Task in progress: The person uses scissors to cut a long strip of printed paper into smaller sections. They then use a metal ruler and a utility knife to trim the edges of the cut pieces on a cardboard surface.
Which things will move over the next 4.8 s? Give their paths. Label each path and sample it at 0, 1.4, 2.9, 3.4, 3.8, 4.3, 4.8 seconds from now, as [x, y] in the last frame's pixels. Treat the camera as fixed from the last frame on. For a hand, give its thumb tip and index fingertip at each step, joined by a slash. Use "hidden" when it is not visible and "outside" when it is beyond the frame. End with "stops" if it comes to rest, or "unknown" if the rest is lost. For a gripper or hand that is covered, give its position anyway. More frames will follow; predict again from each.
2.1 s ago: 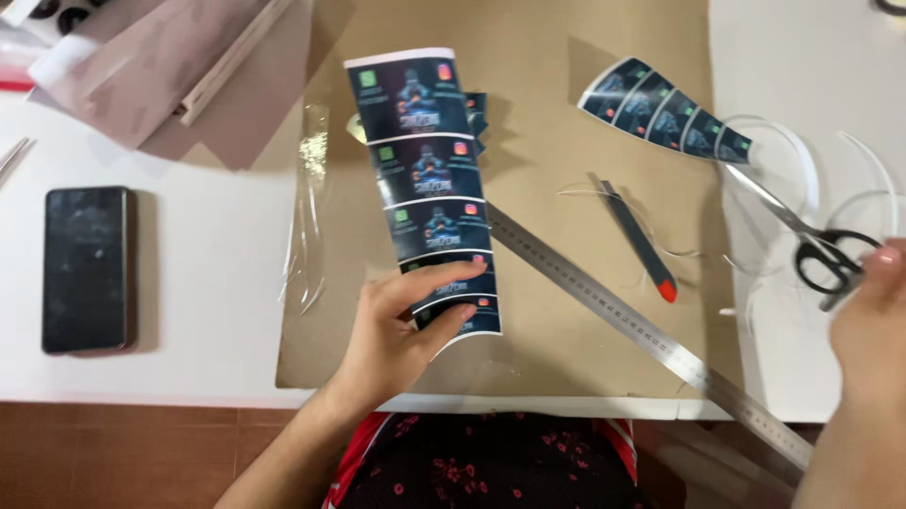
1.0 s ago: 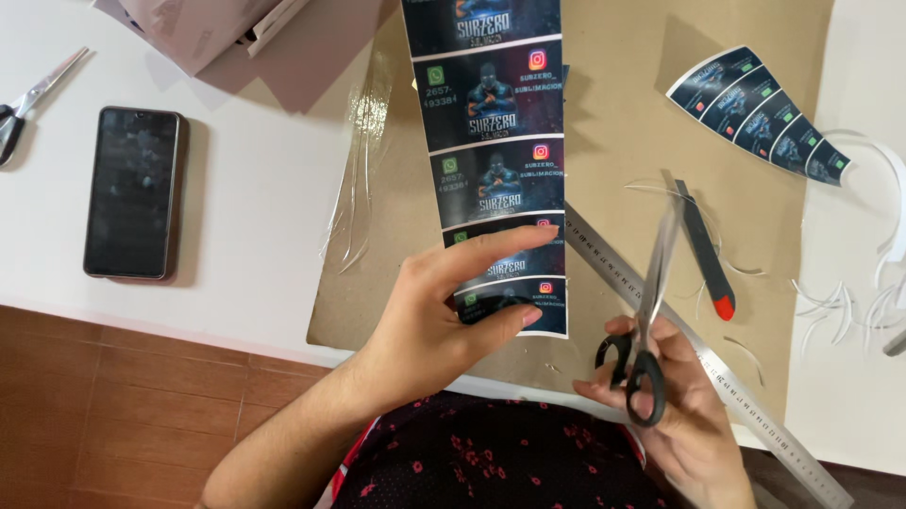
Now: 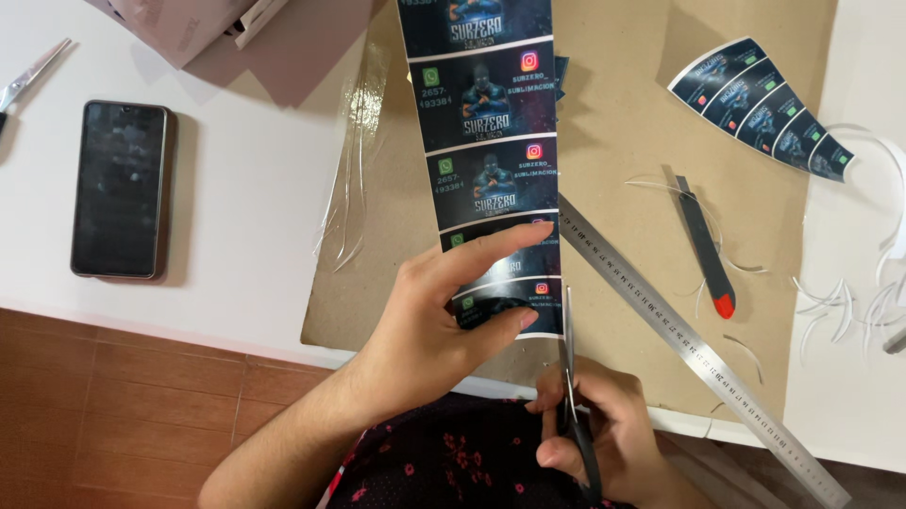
long printed sticker strip: [490, 167] [495, 154] [502, 159] [522, 181] [525, 180] [504, 188] [489, 290]
large black-handled scissors: [571, 389] [571, 385] [573, 375] [581, 374] [580, 376] [644, 323] [597, 355]
left hand: [529, 311]/[543, 234] [540, 313]/[550, 235] [547, 323]/[558, 244] [557, 339]/[568, 260] [560, 339]/[571, 260] [548, 331]/[565, 260] [509, 286]/[493, 194]
right hand: [540, 454]/[544, 410] [539, 442]/[548, 408] [532, 423]/[552, 406] [542, 421]/[552, 390] [538, 413]/[555, 390] [566, 347]/[606, 345] [550, 385]/[571, 374]

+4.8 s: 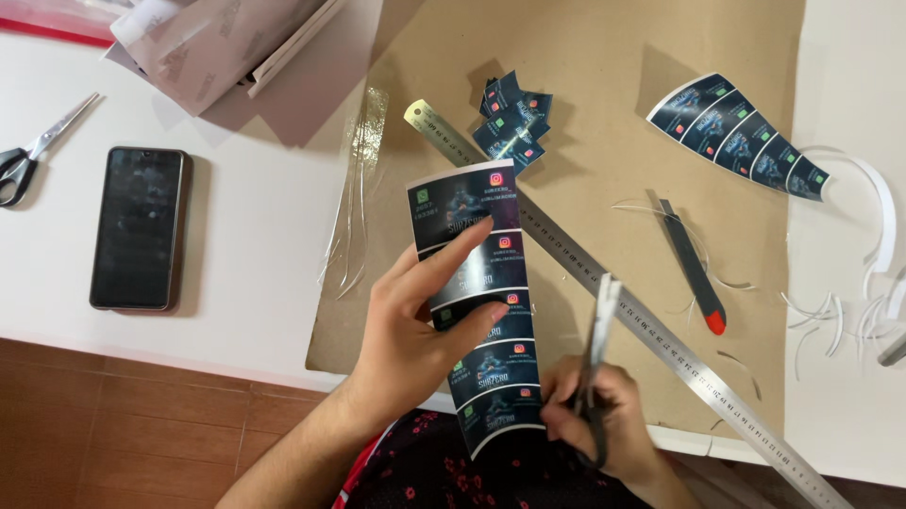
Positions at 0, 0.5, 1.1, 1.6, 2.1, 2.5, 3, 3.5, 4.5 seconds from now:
long printed sticker strip: [481, 314] [500, 322] [499, 322] [502, 328] [516, 345] [529, 354] [538, 360] [459, 293] [458, 282]
large black-handled scissors: [590, 375] [560, 383] [565, 375] [558, 366] [569, 337] [584, 295] [704, 285] [805, 277] hidden
black utility knife with red end: [692, 266] [692, 266] [692, 266] [692, 266] [692, 266] [692, 266] [692, 266] [692, 266] [786, 220]
left hand: [501, 310]/[482, 225] [521, 326]/[504, 237] [522, 329]/[504, 238] [525, 332]/[511, 244] [536, 347]/[530, 263] [546, 355]/[546, 279] [553, 363]/[558, 286] [463, 284]/[490, 256] [449, 326]/[466, 294]
right hand: [547, 405]/[566, 394] [505, 440]/[508, 383] [505, 431]/[511, 385] [503, 422]/[511, 390] [513, 396]/[523, 381] [519, 386]/[531, 361] [528, 369]/[541, 337] [760, 308]/[798, 276] [776, 253]/[787, 231]

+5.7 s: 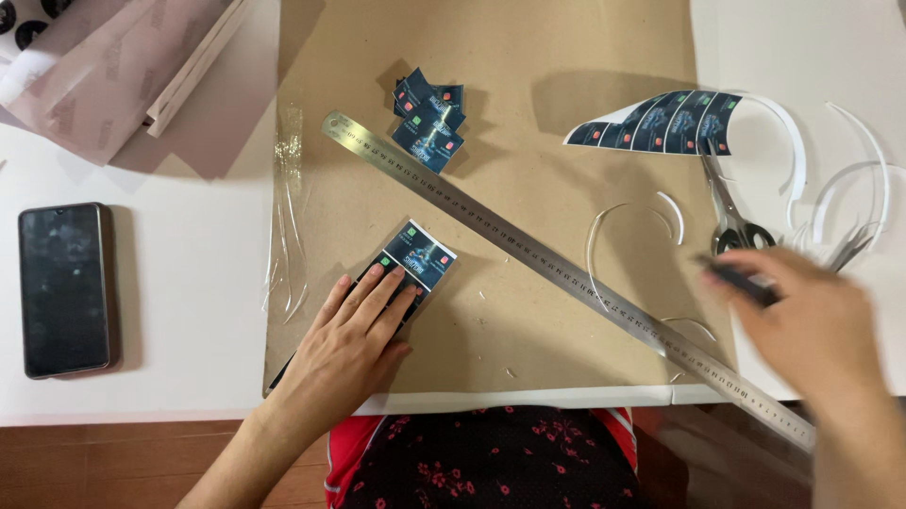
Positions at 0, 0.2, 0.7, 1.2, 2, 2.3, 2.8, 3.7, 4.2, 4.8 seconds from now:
long printed sticker strip: [396, 283] [397, 284] [395, 287] [398, 302] [410, 338] [408, 345] [408, 348] [403, 351] [398, 356] [394, 364]
black utility knife with red end: [750, 287] [669, 326] [686, 341] [663, 403] [634, 381] [596, 356] [540, 331] [616, 276] [540, 215] [522, 198]
metal ruler: [555, 269] [555, 269] [526, 262] [479, 279] [457, 242] [436, 242] [423, 242] [421, 191] [439, 213] [442, 214]
left hand: [406, 350]/[414, 292] [408, 351]/[414, 292] [413, 349]/[416, 293] [411, 341]/[425, 287] [439, 331]/[457, 286] [438, 333]/[456, 285] [440, 319]/[453, 286] [447, 331]/[474, 279] stops
right hand: [705, 284]/[718, 267] [646, 347]/[673, 310] [663, 346]/[666, 314] [635, 383]/[644, 343] [626, 362]/[631, 330] [592, 347]/[590, 312] [552, 346]/[536, 294] [620, 332]/[619, 316] [568, 299]/[562, 255] [547, 280]/[545, 249]

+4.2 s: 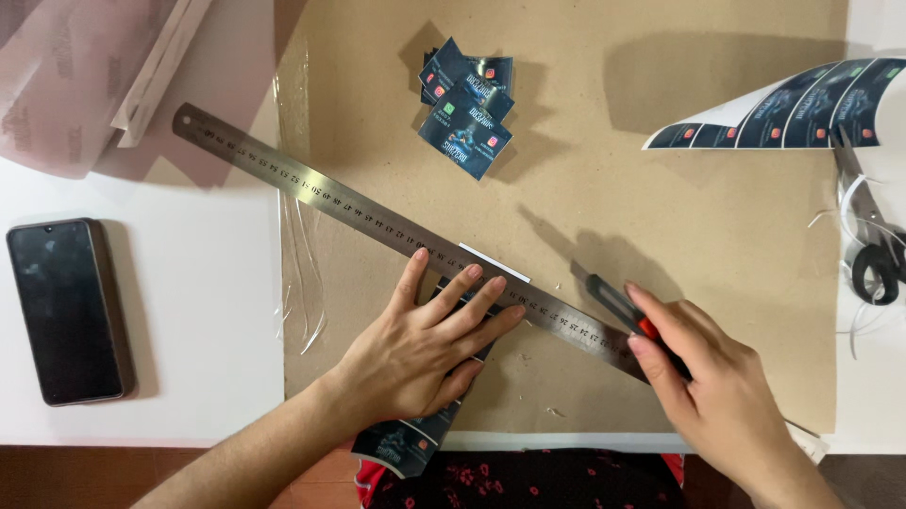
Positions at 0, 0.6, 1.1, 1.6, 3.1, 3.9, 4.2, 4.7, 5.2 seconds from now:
long printed sticker strip: [428, 403] [423, 412] [420, 415] [420, 418] [433, 416] [428, 422] stops
black utility knife with red end: [633, 317] [605, 300] [521, 278] [514, 276] [662, 302] [554, 336] [591, 333] [754, 493] [758, 497]
metal ruler: [481, 277] [484, 281] [484, 282] [483, 281] [483, 298] [463, 319] stops
left hand: [483, 368]/[520, 312] [481, 367]/[519, 311] [481, 369]/[519, 311] [481, 370]/[518, 311] [492, 370]/[509, 327] [472, 387]/[498, 354] stops
right hand: [635, 347]/[630, 289] [610, 321]/[609, 282] [552, 305]/[522, 276] [545, 305]/[513, 273] [664, 329]/[664, 283] [560, 350]/[547, 316] [576, 372]/[599, 324] [778, 508]/[763, 473] outside/[761, 493]

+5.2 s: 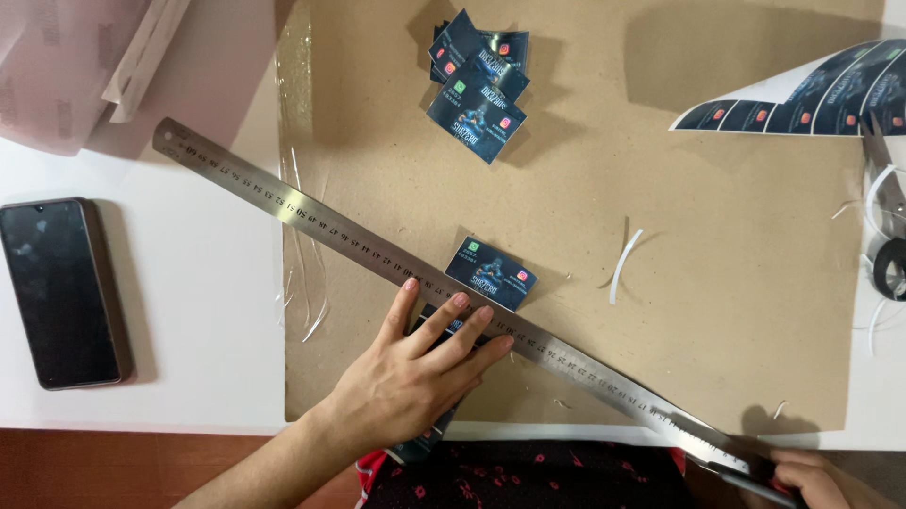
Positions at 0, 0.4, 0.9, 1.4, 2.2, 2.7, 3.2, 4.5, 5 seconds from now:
long printed sticker strip: [432, 417] [433, 417] [431, 418] [425, 427] [423, 428] [422, 433] stops
black utility knife with red end: [757, 488] [753, 482] [752, 478] [544, 326] [500, 305] [535, 322] [583, 341] [583, 62] [643, 347]
single printed sticker: [491, 274] [491, 274] [491, 274] [491, 274] [491, 274] [491, 274] [491, 274] [472, 104] [466, 101]
right hand: [769, 503]/[760, 485] [763, 489]/[782, 499] [756, 487]/[775, 495] [578, 360]/[564, 324] [529, 329]/[497, 300] [595, 376]/[541, 317] [619, 380]/[592, 330] [506, 149]/[549, 121] [589, 404]/[625, 360]

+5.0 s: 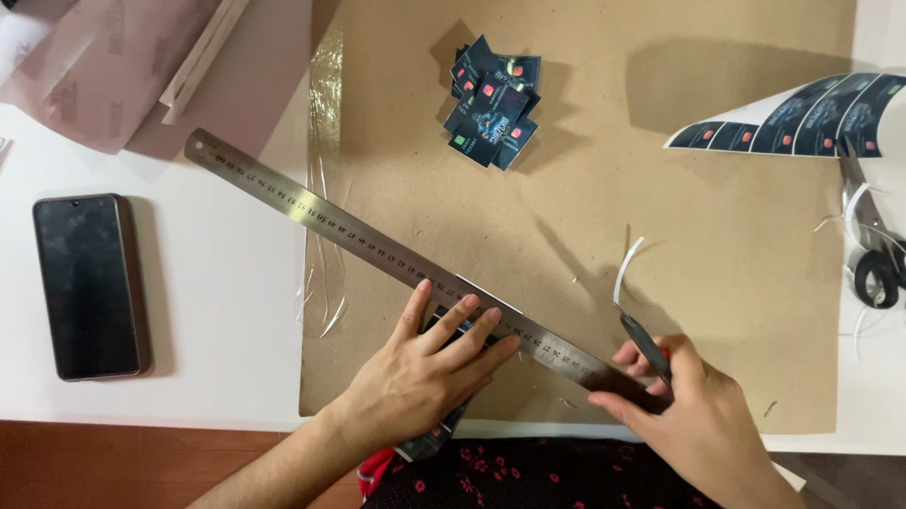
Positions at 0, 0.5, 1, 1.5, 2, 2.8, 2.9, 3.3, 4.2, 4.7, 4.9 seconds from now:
black utility knife with red end: [647, 349] [657, 369] [625, 336] [517, 305] [508, 303] [499, 301] [502, 302] [555, 329] [573, 308] [484, 249] [564, 242]
right hand: [596, 405]/[630, 362] [608, 408]/[640, 369] [616, 377]/[632, 349] [546, 333]/[519, 304] [543, 335]/[513, 304] [525, 339]/[505, 304] [530, 340]/[507, 305] [582, 369]/[559, 333] [568, 325]/[569, 316] [484, 285]/[492, 263] [550, 281]/[564, 276]

